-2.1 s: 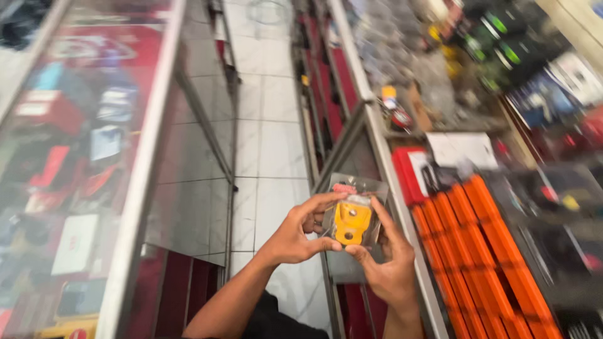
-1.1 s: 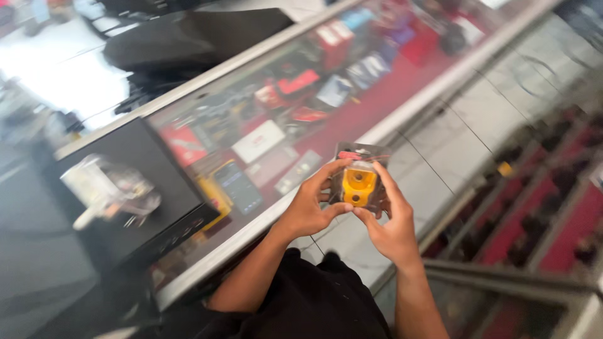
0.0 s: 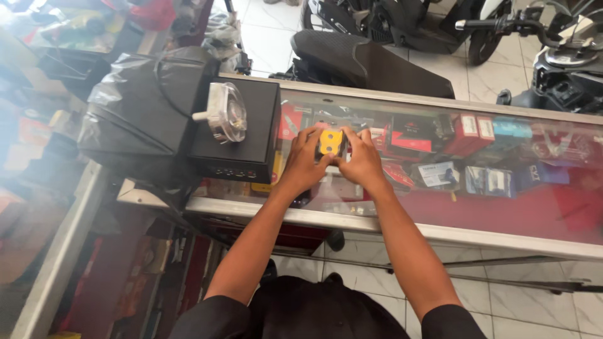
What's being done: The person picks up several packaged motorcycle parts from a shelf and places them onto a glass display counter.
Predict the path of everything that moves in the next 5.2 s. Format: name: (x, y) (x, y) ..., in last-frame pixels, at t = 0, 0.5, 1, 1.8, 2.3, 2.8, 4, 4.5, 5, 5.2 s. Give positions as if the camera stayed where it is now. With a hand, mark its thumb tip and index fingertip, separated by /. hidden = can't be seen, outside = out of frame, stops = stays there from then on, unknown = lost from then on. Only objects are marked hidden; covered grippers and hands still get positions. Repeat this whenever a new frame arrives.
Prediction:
yellow part in clear gray blister pack: (331, 141) (317, 104) (310, 97) (310, 97) (311, 97) (307, 97) (341, 118) (341, 118) hidden hidden
left hand: (330, 158)/(321, 129) (323, 123)/(308, 101) (318, 121)/(300, 98) (317, 119)/(300, 96) (317, 117)/(301, 96) (318, 119)/(300, 95) (407, 259)/(432, 237) outside outside outside
right hand: (329, 160)/(341, 128) (321, 124)/(328, 93) (311, 115)/(323, 88) (310, 116)/(325, 87) (313, 117)/(325, 87) (317, 118)/(329, 90) (411, 272)/(437, 255) outside outside outside

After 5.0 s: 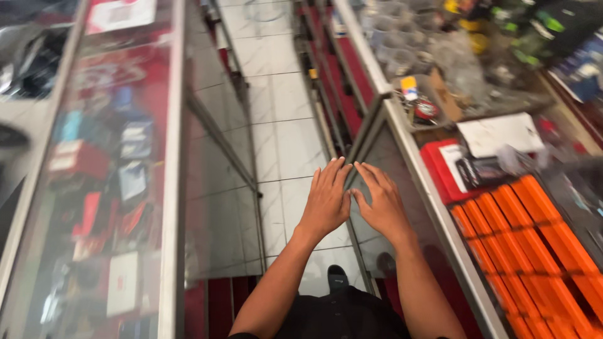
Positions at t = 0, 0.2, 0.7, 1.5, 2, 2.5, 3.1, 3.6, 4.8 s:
left hand: (346, 193)/(348, 165) (375, 196)/(384, 169) (515, 225)/(550, 198) outside outside outside outside outside outside
right hand: (354, 191)/(357, 163) (384, 199)/(393, 172) (521, 231)/(552, 206) outside outside outside outside outside outside

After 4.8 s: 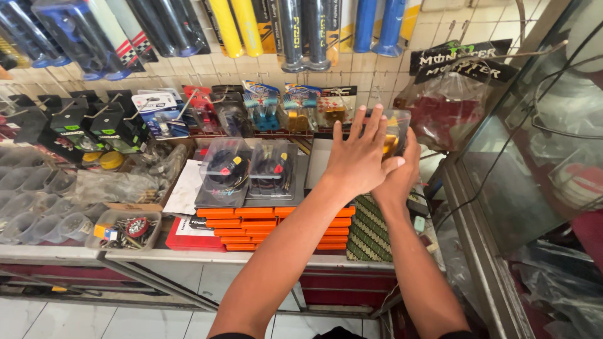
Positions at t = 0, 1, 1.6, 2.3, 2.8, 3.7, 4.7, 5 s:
yellow part in clear gray blister pack: (393, 135) (348, 194) (212, 313) outside outside hidden hidden hidden
left hand: (399, 162)/(381, 118) (356, 202)/(324, 150) (235, 298)/(210, 263) outside outside unknown
right hand: (369, 151)/(408, 128) (347, 214)/(391, 158) (257, 301)/(261, 236) outside outside unknown

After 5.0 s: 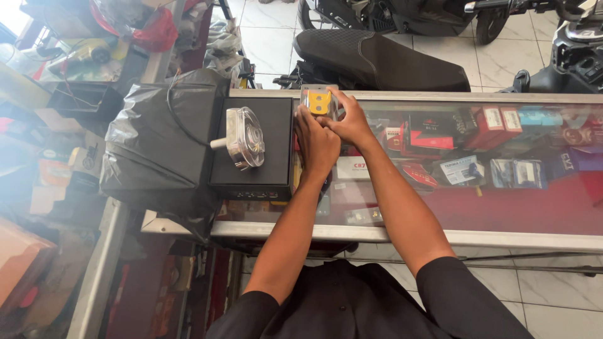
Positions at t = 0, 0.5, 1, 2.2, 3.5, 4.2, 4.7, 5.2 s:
left hand: (324, 127)/(301, 105) (326, 130)/(301, 105) (327, 130)/(302, 105) (328, 130)/(308, 101) (364, 153)/(361, 121) outside/(481, 338) outside outside
right hand: (319, 123)/(329, 89) (325, 130)/(331, 87) (324, 132)/(341, 87) (324, 127)/(337, 98) (381, 191)/(402, 158) outside outside outside

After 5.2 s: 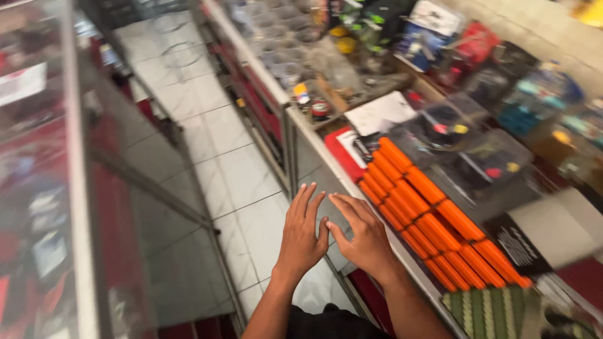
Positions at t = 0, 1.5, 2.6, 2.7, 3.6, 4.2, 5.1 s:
gold part on red-and-white checkered card: hidden outside outside outside outside (464, 142) (232, 189)
left hand: (324, 218)/(323, 193) outside outside outside outside (412, 151)/(433, 138) (212, 197)/(228, 197)
right hand: (329, 225)/(331, 196) outside outside outside outside (445, 178)/(551, 141) (232, 209)/(253, 162)

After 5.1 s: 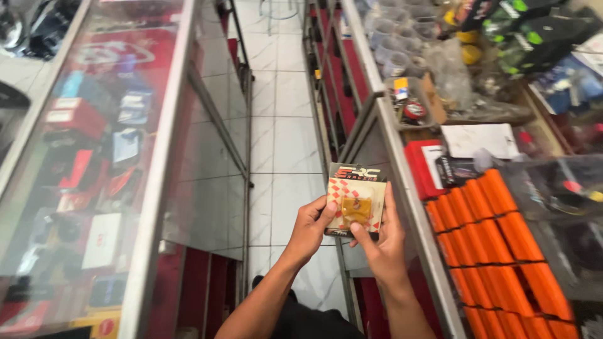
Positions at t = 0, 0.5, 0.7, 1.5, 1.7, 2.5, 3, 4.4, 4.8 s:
gold part on red-and-white checkered card: (356, 202) (240, 168) (200, 171) (77, 256) (61, 255) outside outside outside outside
left hand: (334, 202)/(345, 205) (234, 183)/(242, 184) (199, 188)/(207, 183) (88, 277)/(61, 279) (76, 279)/(42, 285) (56, 249)/(6, 261) (54, 245)/(8, 265) (57, 241)/(11, 261) (57, 244)/(7, 255)
right hand: (354, 224)/(388, 182) (252, 188)/(268, 142) (222, 186)/(228, 143) (108, 259)/(80, 219) (100, 264)/(43, 216) (33, 243)/outside (23, 245)/outside (28, 242)/outside (39, 237)/(1, 222)

